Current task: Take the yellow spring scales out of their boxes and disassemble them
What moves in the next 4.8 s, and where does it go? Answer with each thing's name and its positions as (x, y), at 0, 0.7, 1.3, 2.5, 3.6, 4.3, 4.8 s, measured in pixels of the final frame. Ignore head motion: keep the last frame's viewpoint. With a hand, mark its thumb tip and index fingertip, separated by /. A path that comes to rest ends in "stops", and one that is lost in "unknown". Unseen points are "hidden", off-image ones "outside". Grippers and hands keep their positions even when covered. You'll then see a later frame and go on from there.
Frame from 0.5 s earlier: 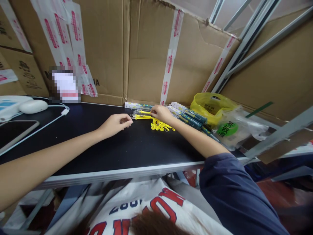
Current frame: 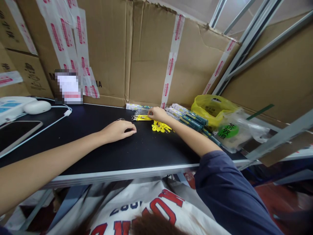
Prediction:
long white and teal spring scale box: (143, 108) (144, 108) (144, 108) (152, 105) (154, 111) stops
yellow spring scale inner rod: (143, 117) (145, 124) (150, 125) (148, 119) (145, 121) stops
left hand: (136, 131)/(135, 133) (136, 133)/(136, 134) (146, 136)/(150, 134) (146, 125)/(145, 122) (134, 112)/(133, 109) (133, 112)/(132, 108) (133, 111)/(132, 111)
right hand: (149, 116)/(149, 116) (158, 110)/(155, 108) (155, 112)/(154, 108) (166, 113)/(166, 107) (170, 115)/(169, 110) stops

